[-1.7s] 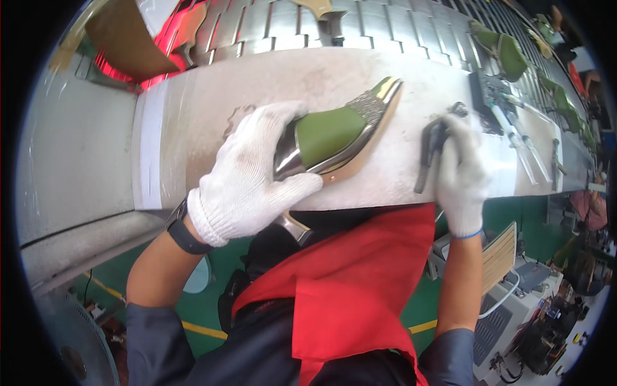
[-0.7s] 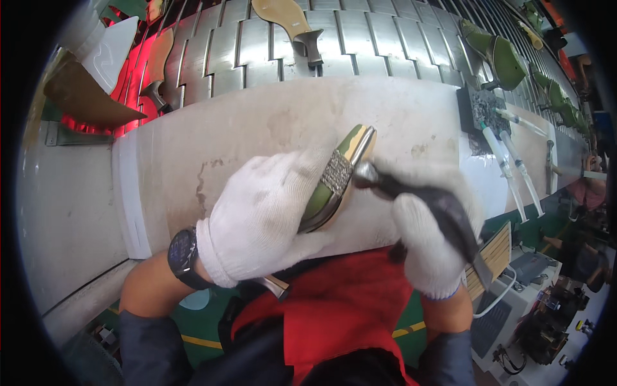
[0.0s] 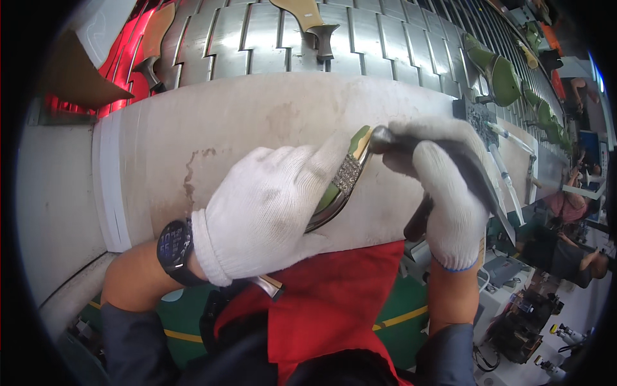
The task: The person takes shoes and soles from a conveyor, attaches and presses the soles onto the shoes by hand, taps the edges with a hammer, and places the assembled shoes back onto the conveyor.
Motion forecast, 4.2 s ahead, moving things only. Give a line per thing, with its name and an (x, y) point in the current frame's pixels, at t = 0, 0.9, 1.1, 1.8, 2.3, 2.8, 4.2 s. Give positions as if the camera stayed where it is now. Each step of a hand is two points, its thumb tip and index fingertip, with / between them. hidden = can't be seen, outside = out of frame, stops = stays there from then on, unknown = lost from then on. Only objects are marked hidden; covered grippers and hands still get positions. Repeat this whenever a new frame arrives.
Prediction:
black cobbler's hammer: (448, 159) (373, 283) (318, 302) (323, 300) (280, 301) (402, 234) outside
silver heeled shoe on green last: (323, 203) (323, 202) (328, 204) (294, 202) (270, 200) (303, 189) (269, 354)
left hand: (311, 233)/(343, 136) (319, 222)/(341, 138) (313, 225)/(341, 142) (292, 208)/(310, 153) (256, 208)/(275, 144) (321, 211)/(312, 142) (331, 347)/(359, 375)
right hand: (426, 145)/(412, 123) (338, 253)/(349, 234) (302, 268)/(314, 254) (289, 283)/(294, 261) (252, 277)/(253, 265) (362, 212)/(368, 186) outside

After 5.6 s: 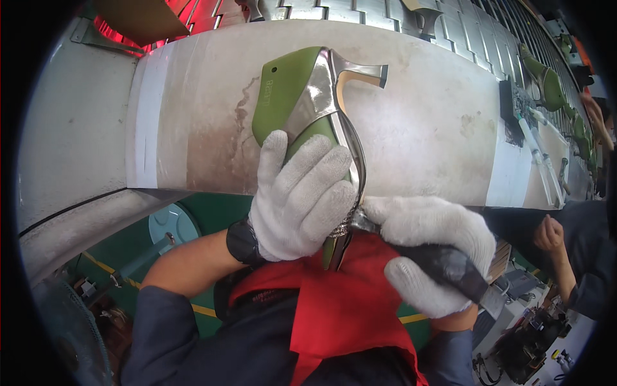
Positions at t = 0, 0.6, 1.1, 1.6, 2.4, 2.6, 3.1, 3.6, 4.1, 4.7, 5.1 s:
black cobbler's hammer: (439, 262) (442, 291) (466, 202) (429, 107) (416, 96) (416, 113) (429, 126) (445, 163) (443, 134) (455, 119) (455, 119)
silver heeled shoe on green last: (323, 135) (325, 135) (329, 146) (328, 149) (323, 147) (321, 144) (333, 156) (325, 153) (324, 145) outside (471, 12)
tan sole with heel: (253, 8) (253, 8) (253, 8) (253, 8) (253, 8) (253, 8) (253, 8) (253, 8) (253, 8) (253, 8) outside
left hand: (338, 197)/(349, 182) (343, 196)/(350, 181) (348, 209)/(353, 204) (351, 213)/(354, 211) (321, 181)/(321, 66) (318, 184)/(316, 63) (317, 179)/(372, 109) (320, 178)/(358, 127) (321, 184)/(366, 136) (320, 8)/outside outside
right hand: (384, 262)/(392, 230) (399, 309)/(418, 259) (416, 195)/(413, 164) (390, 81)/(366, 74) (427, 41)/(394, 63) (427, 56)/(395, 76) (451, 87)/(420, 97) (476, 159)/(451, 148) (445, 138)/(449, 107) (472, 0)/(479, 4) outside/(427, 0)

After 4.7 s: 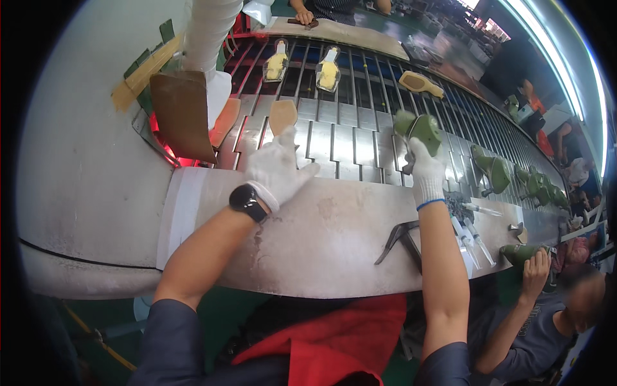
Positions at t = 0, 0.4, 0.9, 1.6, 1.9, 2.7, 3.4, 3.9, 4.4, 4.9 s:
silver heeled shoe on green last: (419, 132) (418, 145) stops
silver shoe upper on green last: (329, 71) (329, 71) (323, 62) (255, 186) (261, 230) (249, 209) (321, 294) (293, 334) (295, 330) (281, 344)
tan sole with heel: (282, 121) (325, 125) (383, 150) (384, 207) (368, 199) (356, 240) (374, 322) (325, 323) (321, 329) (317, 341)
left hand: (313, 163)/(294, 139) (344, 151)/(334, 138) (332, 83)/(304, 59) (243, 231)/(215, 185) (224, 275)/(208, 237) (227, 183)/(214, 139) (325, 236)/(334, 186) (310, 314)/(347, 233) (326, 344)/(353, 248) (320, 321)/(357, 256)
right hand: (412, 139)/(418, 136) (379, 153)/(382, 146) (369, 176)/(362, 172) (368, 203)/(390, 180) (339, 246)/(344, 229) (355, 283)/(367, 267) (366, 328)/(345, 308) (327, 323)/(306, 308) (329, 329)/(306, 314) (327, 333)/(305, 317)

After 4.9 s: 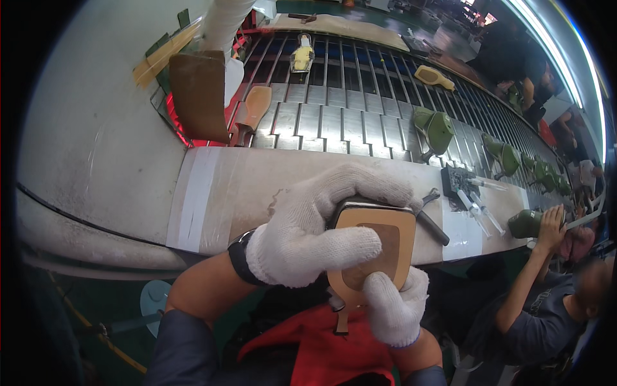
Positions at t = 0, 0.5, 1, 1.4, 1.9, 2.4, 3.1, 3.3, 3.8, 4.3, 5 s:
silver shoe upper on green last: (366, 206) (360, 207) (334, 226) (334, 234) (352, 222) (276, 232) (327, 200) (328, 194) (308, 203) (274, 216) (266, 204)
tan sole with heel: (368, 259) (363, 259) (373, 253) (380, 244) (342, 274) (311, 290) (369, 188) (376, 189) (354, 193) (240, 237) (230, 220)
left hand: (374, 231)/(395, 189) (358, 214)/(395, 199) (326, 138)/(399, 181) (355, 165)/(401, 169) (316, 208)/(342, 212) (314, 245)/(307, 201) (322, 95)/(359, 107) (346, 101)/(377, 104) (325, 122)/(346, 110) (244, 172)/(248, 159) (218, 148)/(220, 144)
right hand: (367, 274)/(343, 265) (361, 277)/(338, 267) (375, 263)/(348, 252) (380, 255)/(355, 241) (345, 286)/(326, 290) (289, 303)/(304, 303) (387, 189)/(356, 192) (393, 188)/(364, 184) (374, 197)/(350, 192) (255, 264)/(261, 253) (259, 248)/(273, 241)

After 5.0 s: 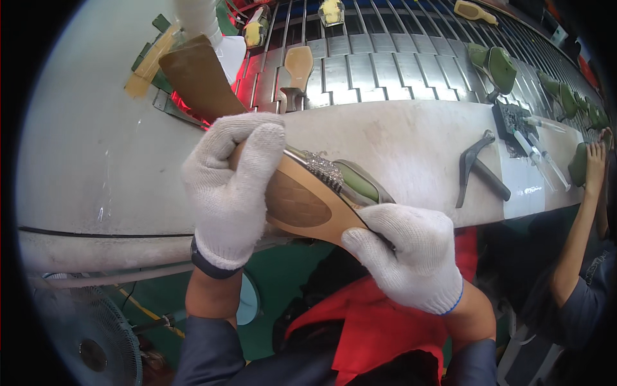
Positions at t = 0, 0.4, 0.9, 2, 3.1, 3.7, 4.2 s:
silver shoe upper on green last: (347, 181) (360, 174) (427, 175) (367, 188) (382, 210) (391, 203) (397, 205)
tan sole with heel: (308, 207) (316, 200) (449, 193) (377, 232) (360, 218) (413, 209) (419, 211)
left hand: (275, 129)/(275, 122) (277, 120)/(281, 118) (308, 107)/(366, 122) (332, 132)/(402, 153) (353, 127)/(375, 139) (417, 116)/(424, 118) (425, 158)/(434, 132)
right hand: (345, 232)/(359, 220) (349, 222)/(375, 216) (510, 174)/(502, 128) (398, 241)/(392, 200) (394, 165)/(396, 159) (406, 145)/(423, 142) (423, 170)/(414, 178)

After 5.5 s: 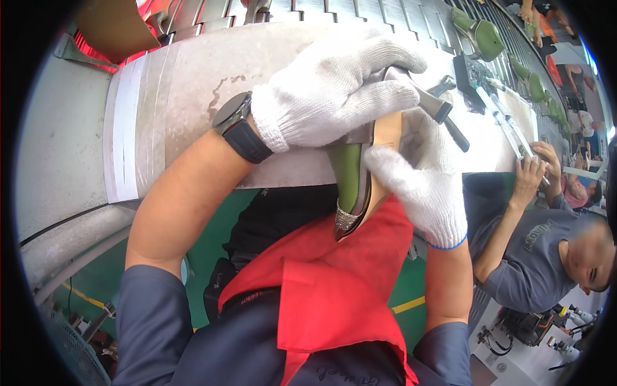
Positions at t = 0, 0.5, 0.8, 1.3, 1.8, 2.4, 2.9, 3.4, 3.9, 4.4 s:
black cobbler's hammer: (445, 114) (445, 114) (445, 114) (445, 114) (445, 114) (428, 108) (418, 135) (438, 102) (444, 95) (436, 114)
silver shoe upper on green last: (353, 150) (284, 98) (268, 113) (269, 107) (287, 107) (303, 100) (320, 106) (323, 111) (331, 111) (333, 113)
tan sole with heel: (386, 140) (286, 135) (276, 154) (288, 144) (305, 142) (339, 118) (346, 113) (342, 114) (343, 121) (340, 120)
left hand: (397, 89)/(416, 61) (252, 159)/(212, 107) (254, 175)/(242, 129) (264, 150)/(243, 133) (270, 146)/(245, 120) (292, 132)/(280, 51) (312, 136)/(351, 55) (315, 141)/(354, 54) (311, 153)/(348, 55) (315, 144)/(342, 56)
right hand: (365, 149)/(385, 94) (331, 126)/(335, 74) (313, 138)/(292, 90) (305, 144)/(286, 92) (319, 135)/(316, 64) (434, 114)/(440, 90) (399, 124)/(387, 104) (393, 102)/(390, 72) (399, 93)/(398, 65) (381, 120)/(378, 82)

